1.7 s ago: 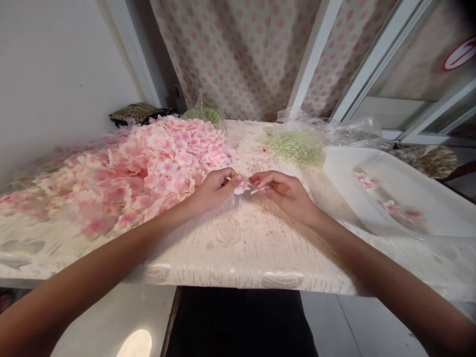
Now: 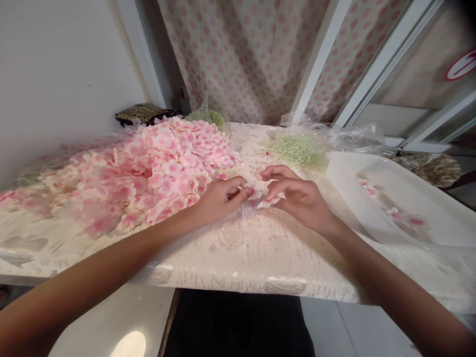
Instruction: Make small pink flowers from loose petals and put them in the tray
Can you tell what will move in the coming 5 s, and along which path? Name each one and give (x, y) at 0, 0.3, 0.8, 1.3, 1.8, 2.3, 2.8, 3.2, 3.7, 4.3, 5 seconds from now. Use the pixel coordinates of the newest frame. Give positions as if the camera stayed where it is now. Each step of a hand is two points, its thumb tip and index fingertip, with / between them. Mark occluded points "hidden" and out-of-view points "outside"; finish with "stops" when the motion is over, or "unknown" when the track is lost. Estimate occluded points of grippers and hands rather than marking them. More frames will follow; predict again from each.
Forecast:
left hand: (250, 190)/(246, 199) (252, 193)/(253, 201) (252, 194)/(255, 201) (253, 199)/(251, 206) (252, 187)/(257, 183) (254, 196)/(252, 199) (246, 194)/(249, 192) (253, 193)/(252, 195) (253, 193)/(253, 200) (257, 197)/(253, 207) (256, 197)/(252, 206)
right hand: (267, 201)/(266, 201) (268, 198)/(256, 204) (271, 198)/(261, 202) (263, 199)/(253, 197) (266, 199)/(267, 195) (264, 202)/(266, 197) (268, 200)/(267, 197) (267, 205)/(267, 200) (265, 203)/(266, 199) (263, 205)/(265, 202) (261, 205)/(265, 203)

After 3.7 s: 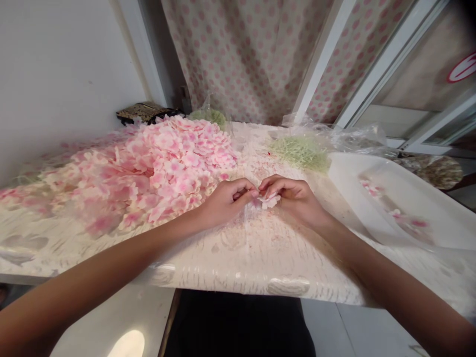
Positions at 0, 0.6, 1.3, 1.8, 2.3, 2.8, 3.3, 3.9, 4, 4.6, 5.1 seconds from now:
pink flower sprig: (268, 200) (266, 202) (265, 202) (264, 206) (268, 192) (238, 198) (250, 202) (249, 199) (249, 201) (255, 198) (246, 197)
left hand: (257, 193)/(256, 200) (261, 197)/(256, 207) (260, 197)/(255, 207) (260, 206)/(254, 213) (252, 192)/(262, 190) (247, 172)/(250, 179) (250, 199)/(248, 199) (246, 189)/(245, 191) (245, 190)/(244, 192) (250, 190)/(251, 185) (251, 190)/(250, 192)
right hand: (269, 203)/(270, 199) (266, 205)/(269, 203) (265, 205)/(269, 203) (264, 209)/(268, 204) (272, 188)/(281, 188) (282, 176)/(281, 170) (288, 189)/(282, 192) (295, 193)/(286, 195) (291, 189)/(286, 191) (264, 196)/(266, 194) (267, 194)/(269, 194)

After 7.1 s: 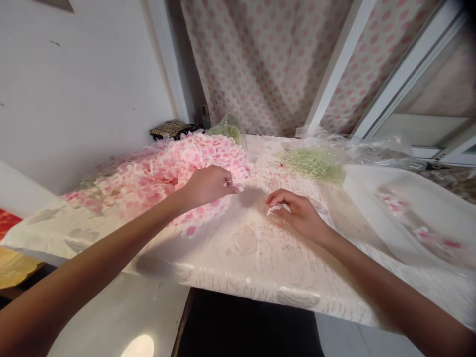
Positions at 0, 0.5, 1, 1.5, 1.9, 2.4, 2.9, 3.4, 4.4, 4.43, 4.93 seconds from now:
pink flower sprig: (234, 190) (257, 197) (267, 205) (272, 214) (277, 224) (277, 225) (274, 222) (279, 224) (277, 231) (277, 232) (303, 210)
left hand: (237, 189)/(226, 190) (257, 204)/(246, 199) (257, 200)/(256, 206) (265, 206)/(256, 219) (264, 213)/(263, 221) (262, 216)/(265, 215) (262, 204)/(267, 212) (264, 213)/(265, 221) (261, 220)/(264, 226) (261, 221)/(264, 227) (265, 207)/(274, 188)
right hand: (273, 208)/(273, 210) (275, 201)/(274, 201) (276, 209)/(275, 207) (278, 212)/(273, 207) (279, 213)/(271, 209) (278, 215)/(273, 210) (279, 208)/(276, 206) (277, 212)/(273, 210) (274, 216)/(273, 217) (274, 217)/(274, 217) (305, 199)/(300, 197)

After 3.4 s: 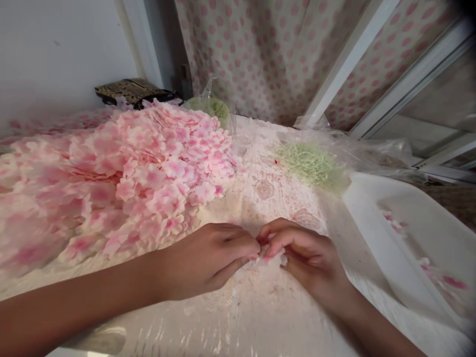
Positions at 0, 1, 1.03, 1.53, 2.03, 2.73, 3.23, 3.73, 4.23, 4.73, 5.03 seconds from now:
pink flower sprig: (269, 258) (265, 265) (265, 267) (302, 238) (350, 241) (445, 248) stops
pale pink petal: hidden hidden hidden hidden (249, 218) (256, 210) (256, 213) (255, 216) (254, 219) (280, 203) (292, 194)
pink petal: hidden hidden hidden hidden hidden hidden (224, 181) (223, 195) (245, 227) (257, 239) (258, 239)
left hand: (251, 257)/(251, 266) (246, 263)/(249, 271) (246, 264)/(248, 272) (255, 253)/(272, 220) (223, 194)/(223, 195) (226, 203)/(244, 193) (224, 182)/(228, 185) (228, 187)/(225, 190) (250, 228)/(249, 227) (246, 245)/(254, 247) (247, 244)/(259, 228)
right hand: (271, 256)/(268, 262) (267, 260)/(266, 268) (266, 261)/(266, 269) (320, 244)/(315, 247) (364, 240)/(354, 225) (267, 212)/(263, 222) (243, 225)/(234, 228) (248, 220)/(241, 226) (261, 232)/(255, 235) (263, 241)/(252, 233) (298, 198)/(291, 196)

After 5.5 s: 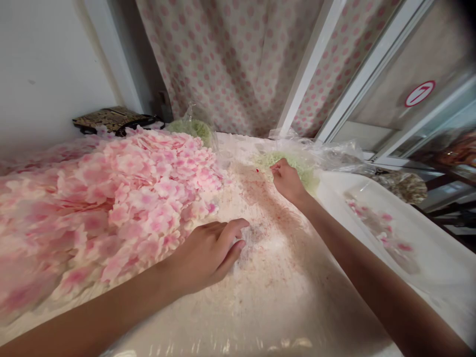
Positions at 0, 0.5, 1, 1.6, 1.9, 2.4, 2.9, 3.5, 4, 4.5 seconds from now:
pale pink petal: (277, 199) (280, 202) (282, 213) (280, 221) (280, 225) (285, 221) (260, 240) (226, 227) (243, 210) (230, 196)
pink petal: (244, 241) (233, 241) (222, 240) (224, 244) (225, 245) (227, 248) hidden hidden hidden hidden
thin green stem: hidden (250, 217) (252, 230) (257, 235) (257, 239) (264, 238) hidden hidden hidden hidden
left hand: (239, 242)/(247, 228) (228, 220)/(238, 212) (242, 241)/(247, 226) (234, 233)/(232, 230) (235, 243)/(229, 246) (250, 257)/(246, 242) (256, 283)/(257, 274) (252, 299)/(256, 304) (237, 259)/(241, 259) (232, 261)/(240, 258)
right hand: (273, 171)/(274, 170) (279, 200)/(284, 208) (279, 214)/(281, 219) (279, 221)/(277, 222) (278, 224)/(276, 226) (282, 222)/(281, 222) (256, 238)/(261, 245) (227, 225)/(223, 229) (240, 209)/(240, 214) (228, 195)/(233, 198)

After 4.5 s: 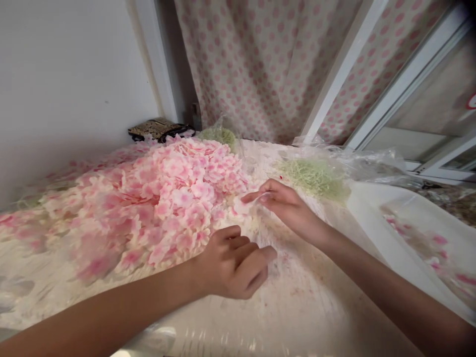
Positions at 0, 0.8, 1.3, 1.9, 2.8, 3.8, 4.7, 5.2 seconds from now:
pale pink petal: (259, 198) (286, 252) (282, 251) (294, 255) (288, 267) (297, 251) hidden hidden
thin green stem: hidden hidden hidden hidden hidden (283, 243) (293, 289) hidden
left hand: (263, 258)/(271, 256) (272, 248)/(266, 260) (273, 253)/(269, 263) (272, 247)/(272, 254) (278, 265)/(276, 273) (268, 247)/(278, 246) (292, 289)/(300, 309) (238, 208)/(235, 208)
right hand: (259, 197)/(263, 200) (290, 252)/(284, 251) (285, 250)/(285, 246) (293, 252)/(291, 255) (297, 267)/(290, 272) (295, 250)/(301, 249) (293, 233)/(289, 235) (282, 225)/(280, 230)

